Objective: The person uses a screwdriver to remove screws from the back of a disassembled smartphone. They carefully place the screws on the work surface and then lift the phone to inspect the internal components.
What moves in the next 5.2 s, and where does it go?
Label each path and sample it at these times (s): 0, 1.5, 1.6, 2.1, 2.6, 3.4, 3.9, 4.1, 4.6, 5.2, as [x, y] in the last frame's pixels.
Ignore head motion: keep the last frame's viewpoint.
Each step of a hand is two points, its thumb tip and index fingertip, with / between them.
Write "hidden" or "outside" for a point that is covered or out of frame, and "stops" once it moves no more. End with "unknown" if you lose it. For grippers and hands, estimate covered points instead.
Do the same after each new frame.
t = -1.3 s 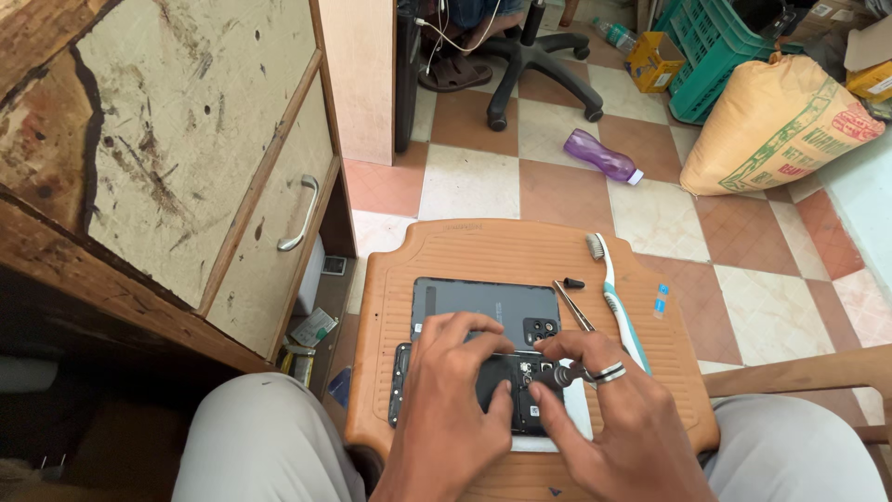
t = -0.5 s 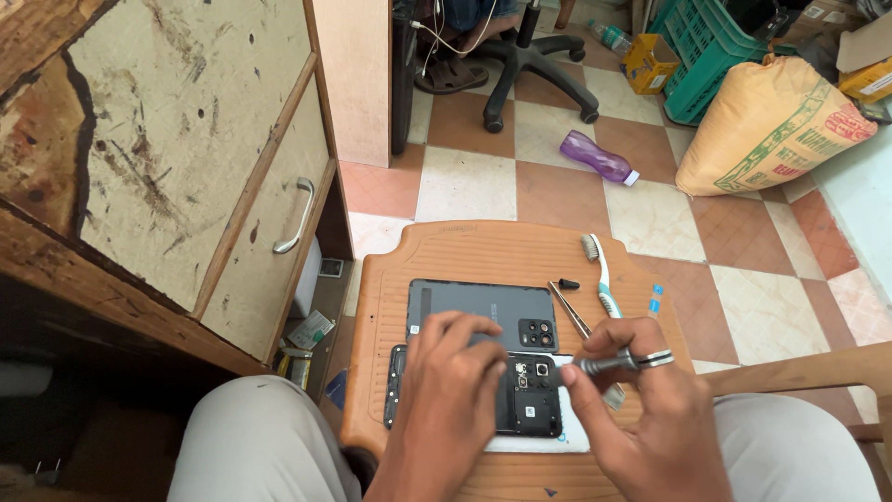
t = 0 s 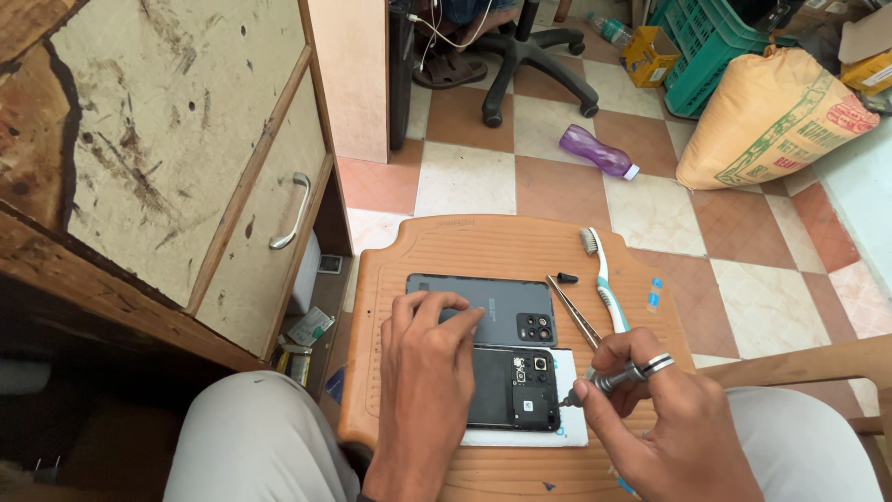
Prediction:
grey precision screwdriver: [608, 382] [600, 393] [600, 395] [619, 376] [609, 397] [601, 413] [594, 415] [601, 417] stops
left hand: [466, 334]/[477, 311] [483, 368]/[491, 349] [480, 369]/[492, 350] [534, 409]/[542, 385] [474, 332]/[481, 311] [463, 334]/[467, 305] [466, 335]/[468, 309] stops
right hand: [582, 388]/[601, 369] [586, 409]/[593, 379] [614, 422]/[598, 376] [605, 381]/[631, 372] [589, 404]/[609, 393] [573, 421]/[598, 397] [604, 443]/[570, 387] [577, 425]/[573, 387] [594, 439]/[591, 405] [585, 435]/[591, 403]

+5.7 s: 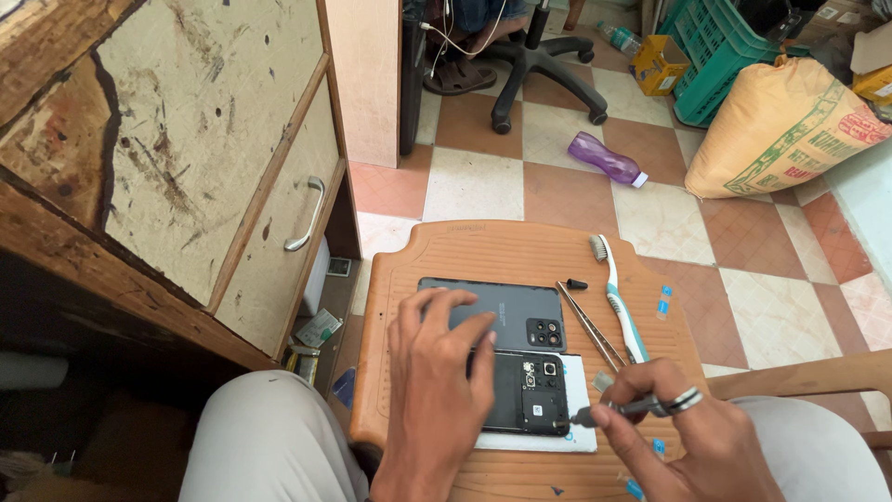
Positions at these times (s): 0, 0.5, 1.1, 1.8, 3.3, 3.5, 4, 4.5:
grey precision screwdriver: [622, 409] [628, 381] [595, 407] [570, 406] [615, 381] [619, 380] [622, 379] [618, 371]
left hand: [486, 341]/[489, 318] [530, 368]/[532, 360] [477, 341]/[483, 315] [472, 341]/[480, 304] [522, 392]/[535, 372] [539, 385]/[538, 369] [483, 339]/[484, 315] [408, 339]/[414, 305]
right hand: [598, 409]/[618, 393] [609, 382]/[641, 377] [568, 415]/[586, 401] [576, 431]/[561, 383] [593, 388]/[625, 374] [595, 385]/[629, 373] [597, 383]/[631, 374] [587, 371]/[621, 356]

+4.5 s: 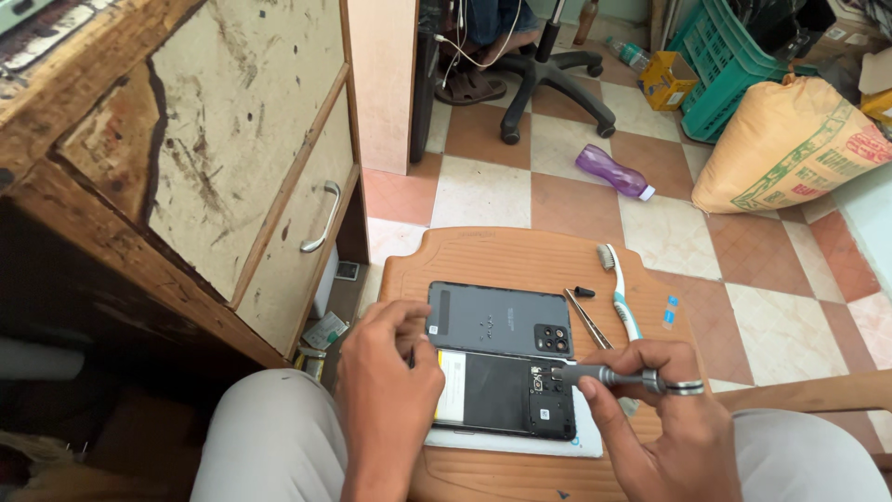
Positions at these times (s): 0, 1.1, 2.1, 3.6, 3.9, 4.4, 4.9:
grey precision screwdriver: [622, 379] [623, 409] [510, 327] [483, 322] [483, 322] [495, 320] [547, 292]
left hand: [416, 343]/[422, 310] [454, 455]/[423, 337] [423, 384]/[421, 343] [424, 386]/[422, 349] [423, 379]/[423, 350] [439, 359]/[446, 335] [469, 332]/[476, 322]
right hand: [591, 378]/[625, 364] [627, 399]/[637, 385] [491, 332]/[513, 308] [491, 344]/[479, 305] [493, 342]/[479, 305] [473, 336]/[489, 311] [527, 304]/[553, 283]

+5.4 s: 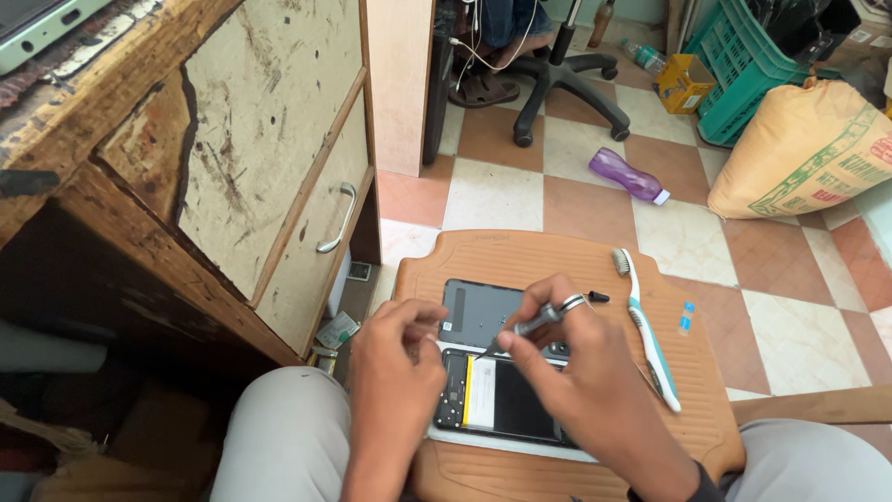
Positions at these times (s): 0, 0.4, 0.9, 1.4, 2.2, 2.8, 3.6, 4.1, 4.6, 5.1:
grey precision screwdriver: [530, 326] [512, 340] [497, 327] [470, 325] [466, 321] [477, 318] [528, 294] [566, 284] [500, 338] [483, 352]
left hand: [425, 339]/[439, 312] [426, 351]/[429, 325] [428, 355]/[431, 329] [429, 355]/[431, 330] [432, 356]/[435, 329] [432, 355]/[435, 328] [467, 328]/[466, 321] [482, 317]/[494, 305] [433, 355]/[429, 338] [430, 360]/[430, 339]
right hand: [504, 339]/[528, 323] [483, 355]/[508, 331] [475, 334]/[495, 322] [444, 340]/[469, 312] [478, 347]/[461, 303] [489, 336]/[480, 299] [504, 301]/[526, 286] [547, 289]/[572, 276] [469, 351]/[497, 338] [456, 364]/[481, 340]

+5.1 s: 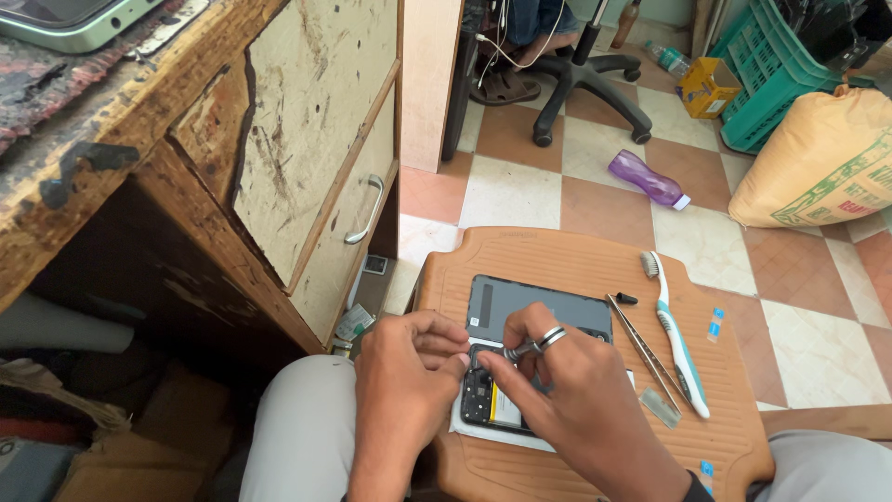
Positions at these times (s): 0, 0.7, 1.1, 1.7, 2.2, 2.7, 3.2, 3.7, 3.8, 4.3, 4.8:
grey precision screwdriver: [514, 353] [503, 355] [511, 349] [526, 345] [587, 307] [577, 329] [523, 361] [513, 367] [515, 369] [499, 375] [498, 375]
left hand: [460, 359]/[460, 338] [460, 360]/[460, 341] [462, 360]/[462, 341] [458, 355]/[462, 340] [509, 337]/[505, 328] [465, 333]/[486, 308] [457, 362]/[460, 330] stops
right hand: [486, 364]/[513, 341] [482, 372]/[493, 325] [506, 373]/[504, 332] [498, 361]/[516, 332] [570, 316]/[599, 300] [552, 342]/[574, 327] [493, 378]/[516, 360] [487, 381]/[512, 364] [492, 387]/[513, 366] [505, 407]/[500, 366] [486, 398]/[489, 358]

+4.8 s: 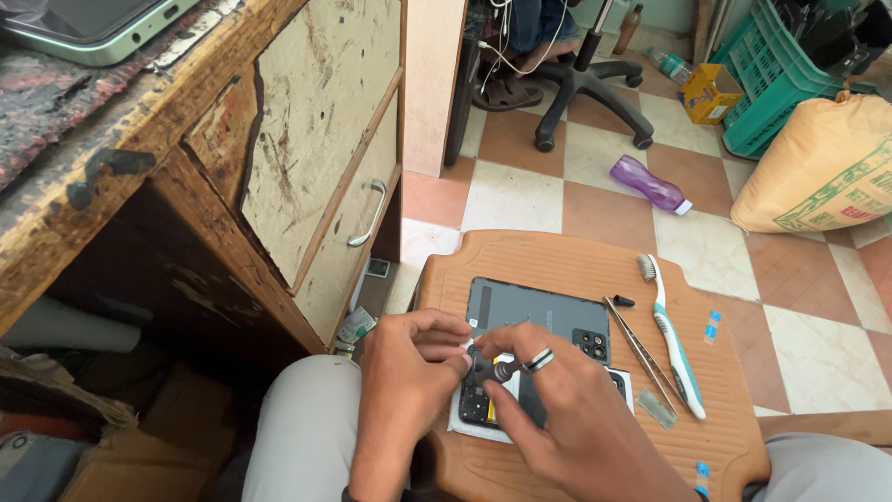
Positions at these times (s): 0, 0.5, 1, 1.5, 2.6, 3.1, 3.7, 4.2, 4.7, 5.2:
grey precision screwdriver: [500, 371] [555, 328] [599, 308] [598, 314] [497, 381] [502, 379] [520, 371] [550, 353] [521, 370] [500, 381]
left hand: [462, 358]/[464, 325] [475, 349]/[491, 331] [527, 330]/[530, 323] [479, 328]/[501, 299] [460, 366]/[465, 328] [462, 366]/[462, 329] [464, 365]/[465, 328] [470, 363]/[480, 324] [465, 366]/[470, 331] [464, 367]/[469, 332]
right hand: [488, 393]/[491, 354] [536, 343]/[562, 316] [575, 317]/[604, 298] [572, 324]/[600, 308] [483, 408]/[497, 368] [519, 403]/[501, 372] [495, 389]/[519, 355] [513, 366]/[542, 343] [489, 386]/[520, 362] [486, 395]/[493, 362]

